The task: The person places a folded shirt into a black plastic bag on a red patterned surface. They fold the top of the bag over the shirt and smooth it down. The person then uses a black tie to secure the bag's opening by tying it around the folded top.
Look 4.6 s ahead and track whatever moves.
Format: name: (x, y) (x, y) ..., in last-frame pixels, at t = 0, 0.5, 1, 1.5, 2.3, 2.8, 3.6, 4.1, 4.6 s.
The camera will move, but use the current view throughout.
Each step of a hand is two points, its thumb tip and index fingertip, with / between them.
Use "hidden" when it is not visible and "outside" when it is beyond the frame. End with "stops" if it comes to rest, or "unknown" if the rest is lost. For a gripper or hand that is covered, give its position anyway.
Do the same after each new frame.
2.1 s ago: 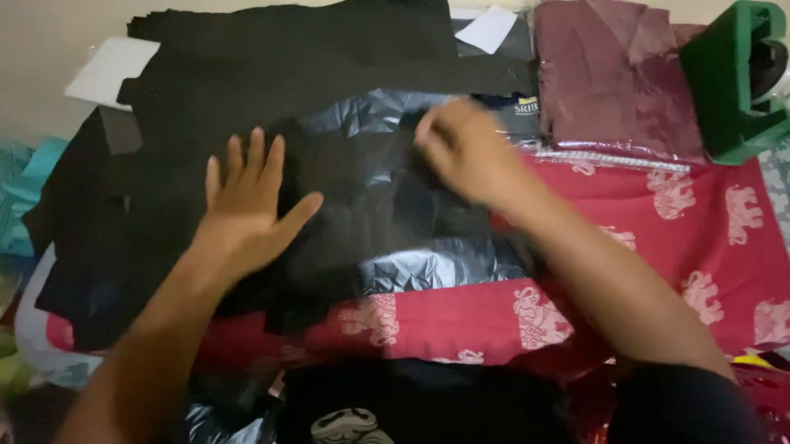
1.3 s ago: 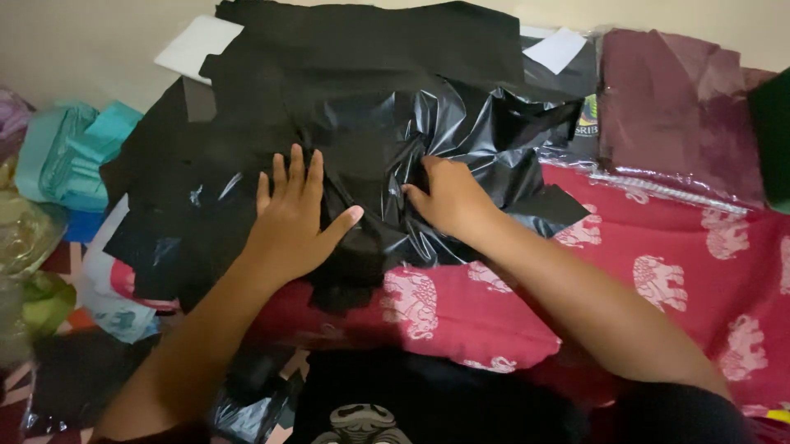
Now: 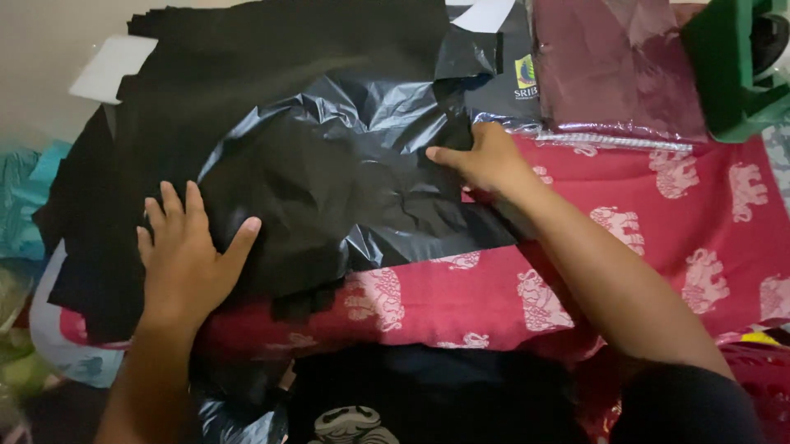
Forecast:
black plastic bag: (339, 185) (360, 187) (462, 158) (442, 160) (434, 167) (445, 170) (414, 186) (409, 184) (428, 207)
left hand: (250, 220)/(186, 184) (254, 229)/(210, 190) (387, 254)/(350, 185) (396, 256)/(352, 182) (376, 248)/(328, 178) (383, 115)/(367, 71) (342, 120)/(305, 148) (322, 114)/(310, 109) (334, 142)/(325, 130)
right hand: (431, 154)/(462, 158) (470, 165)/(491, 189) (640, 80)/(662, 56) (463, 136)/(491, 123) (514, 147)/(528, 137) (506, 260)/(486, 260) (515, 124)/(518, 138) (507, 121)/(505, 123) (527, 130)/(539, 143)

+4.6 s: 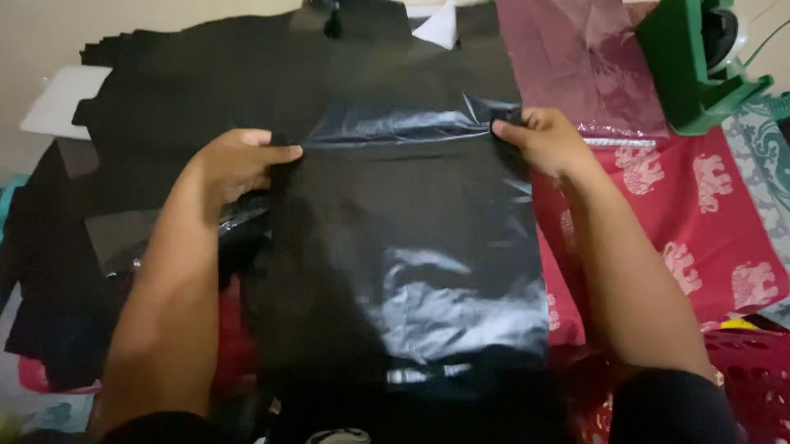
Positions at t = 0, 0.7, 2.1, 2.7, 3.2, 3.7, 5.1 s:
black plastic bag: (401, 216) (407, 223) (399, 190) (389, 186) (387, 203) (390, 203) (394, 205)
left hand: (302, 158)/(293, 146) (312, 175)/(308, 160) (515, 222)/(503, 168) (466, 202)/(448, 162) (398, 309)/(371, 198) (396, 306)/(371, 198) (306, 155)/(253, 128)
right hand: (490, 134)/(503, 146) (488, 153)/(499, 157) (473, 16)/(511, 24) (457, 25)/outside (410, 313)/(400, 210) (407, 307)/(396, 210) (484, 131)/(502, 112)

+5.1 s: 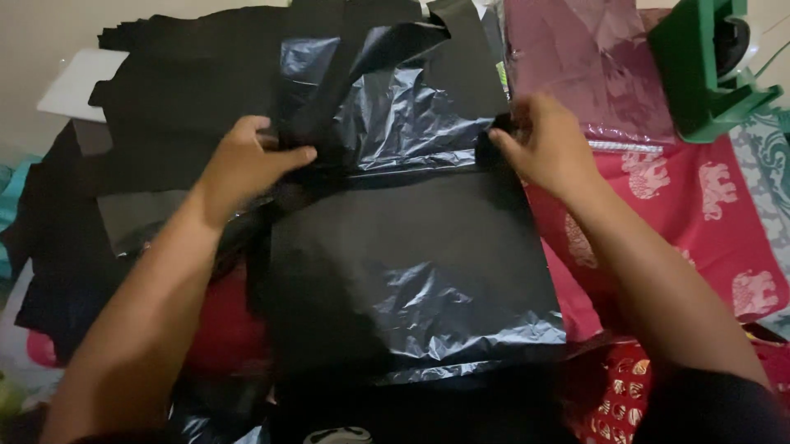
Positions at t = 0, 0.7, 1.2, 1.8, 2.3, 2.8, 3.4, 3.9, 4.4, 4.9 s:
black plastic bag: (401, 210) (397, 205) (397, 204) (397, 201) (405, 242) (413, 236) (398, 227) stops
left hand: (316, 156)/(265, 127) (318, 23)/(310, 41) unknown
right hand: (494, 139)/(514, 121) (452, 19)/(460, 43) unknown

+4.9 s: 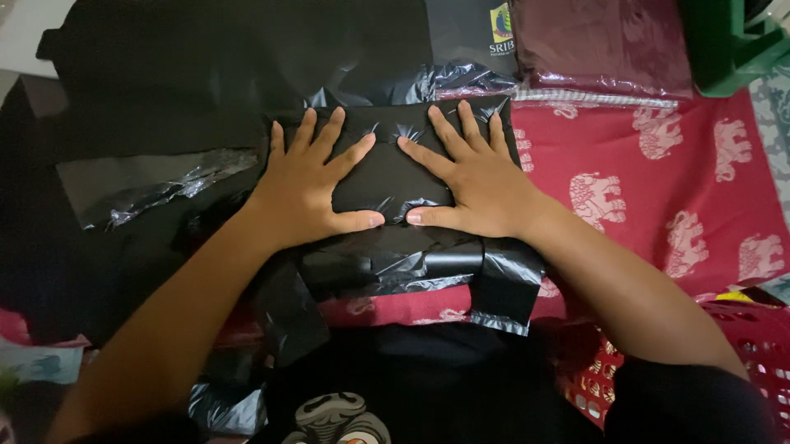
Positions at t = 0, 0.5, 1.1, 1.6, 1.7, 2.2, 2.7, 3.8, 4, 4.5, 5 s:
black plastic bag: (393, 194) (394, 194) (394, 190) (393, 190) (394, 190) (394, 200) (398, 187) (407, 79) (408, 97) (405, 89) (403, 88)
left hand: (379, 225)/(373, 139) (377, 229)/(372, 135) (378, 231)/(372, 131) (377, 230)/(372, 133) (377, 228)/(372, 133) (365, 205)/(353, 115) (277, 151)/(247, 156) (281, 37)/(249, 52) (335, 78)/(313, 6) (400, 146)/(403, 76) (398, 145)/(400, 81)
right hand: (409, 220)/(401, 142) (408, 224)/(401, 139) (408, 226)/(403, 137) (407, 226)/(401, 139) (408, 224)/(400, 140) (429, 176)/(420, 123) (511, 141)/(525, 140) (522, 61)/(529, 59) (511, 58)/(540, 3) (415, 151)/(411, 78) (410, 148)/(403, 81)

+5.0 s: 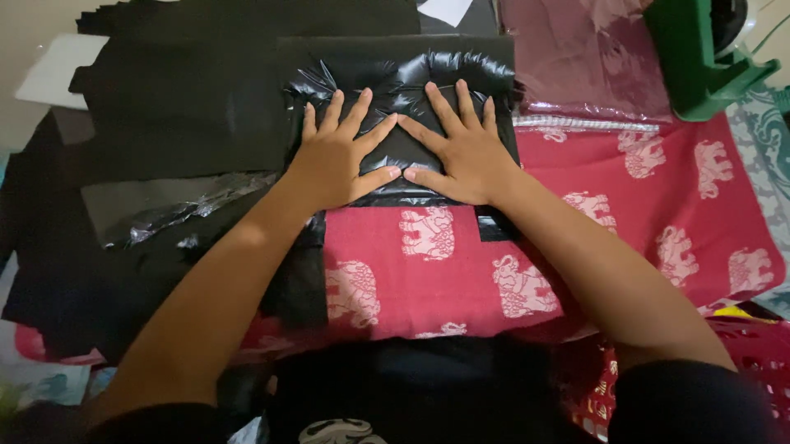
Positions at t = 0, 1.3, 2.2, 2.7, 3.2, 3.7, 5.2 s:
left hand: (395, 174)/(396, 118) (385, 95)/(386, 67) (386, 100)/(385, 64) (379, 89)/(378, 56) (384, 196)/(392, 153) (389, 185)/(390, 167) (388, 185)/(385, 180)
right hand: (406, 176)/(398, 117) (411, 95)/(409, 62) (410, 98)/(410, 58) (420, 102)/(422, 57) (421, 188)/(424, 152) (423, 175)/(423, 165) (420, 180)/(428, 182)

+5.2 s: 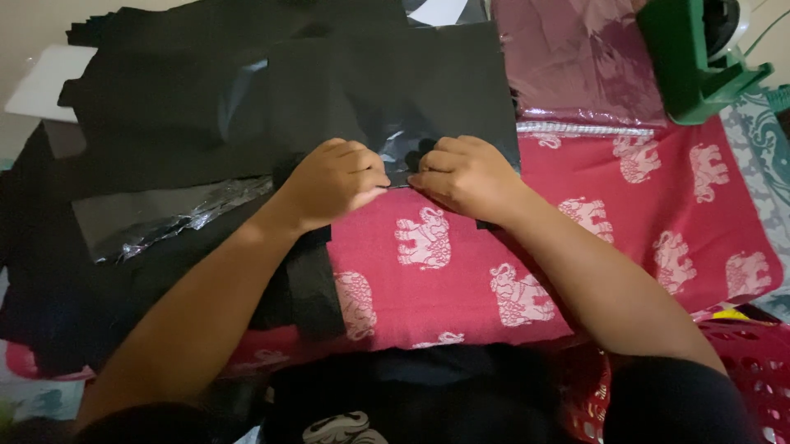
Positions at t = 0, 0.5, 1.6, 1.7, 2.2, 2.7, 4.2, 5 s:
left hand: (383, 187)/(380, 182) (386, 197)/(380, 192) (389, 178)/(382, 118) (383, 169)/(381, 120) (386, 175)/(385, 122) (385, 169)/(383, 123) (386, 178)/(383, 126) (391, 182)/(387, 126)
right hand: (415, 181)/(424, 183) (421, 197)/(426, 193) (423, 170)/(402, 134) (423, 171)/(402, 136) (429, 161)/(417, 131) (754, 19)/(773, 25) (777, 59)/(785, 70) (771, 69)/(773, 109)

